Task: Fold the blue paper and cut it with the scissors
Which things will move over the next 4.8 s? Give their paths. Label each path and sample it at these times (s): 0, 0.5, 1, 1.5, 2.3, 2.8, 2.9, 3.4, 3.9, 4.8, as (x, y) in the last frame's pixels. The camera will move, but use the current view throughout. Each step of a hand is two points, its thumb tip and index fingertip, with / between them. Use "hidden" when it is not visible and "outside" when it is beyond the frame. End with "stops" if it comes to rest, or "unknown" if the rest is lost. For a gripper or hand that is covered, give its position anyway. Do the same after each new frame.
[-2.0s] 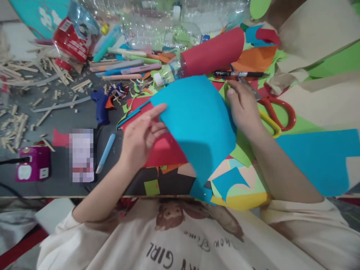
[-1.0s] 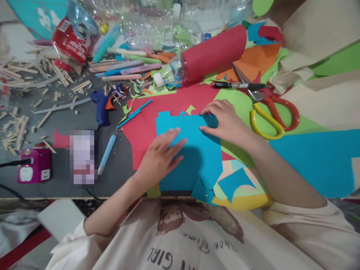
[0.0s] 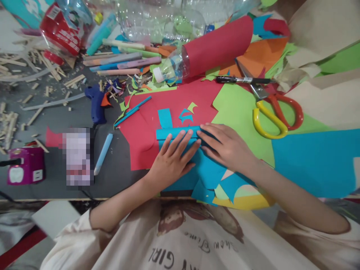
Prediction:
right hand: (203, 146)/(198, 134) (200, 155)/(197, 138) (201, 156)/(197, 140) (200, 163)/(198, 143) (204, 170)/(206, 155) (204, 170)/(206, 154) (204, 170)/(205, 153) (204, 169)/(206, 154) (203, 147)/(195, 135) (201, 147)/(191, 129)

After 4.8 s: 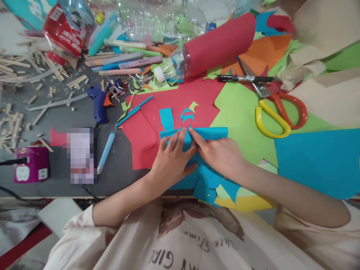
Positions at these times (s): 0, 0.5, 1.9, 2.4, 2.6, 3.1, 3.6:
blue paper sheet: (197, 160) (195, 158) (192, 158) (195, 160) (195, 159) (193, 158) (198, 152)
left hand: (193, 162)/(194, 142) (190, 156)/(188, 135) (169, 151)/(169, 138) (192, 151)/(196, 135) (188, 151)/(191, 135) (170, 150)/(168, 136) (178, 143)/(172, 126)
right hand: (202, 146)/(192, 128) (223, 145)/(212, 128) (226, 142)/(223, 128) (202, 142)/(195, 129) (210, 141)/(203, 128) (220, 145)/(222, 124) (224, 132)/(219, 132)

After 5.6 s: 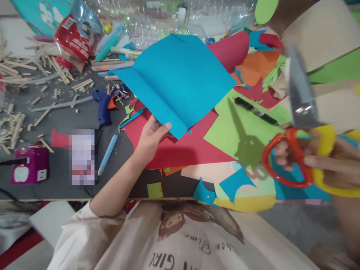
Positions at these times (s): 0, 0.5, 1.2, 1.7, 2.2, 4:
blue paper sheet: (177, 83) (169, 78) (175, 84) (177, 83) (177, 83) (187, 98)
scissors with red and yellow handles: hidden hidden (233, 156) (229, 155) (227, 156) (223, 164)
left hand: (172, 123)/(170, 113) (171, 124)/(166, 111) (173, 126)/(168, 112) (176, 129)/(170, 115) (176, 129)/(171, 113) (183, 134)/(181, 118)

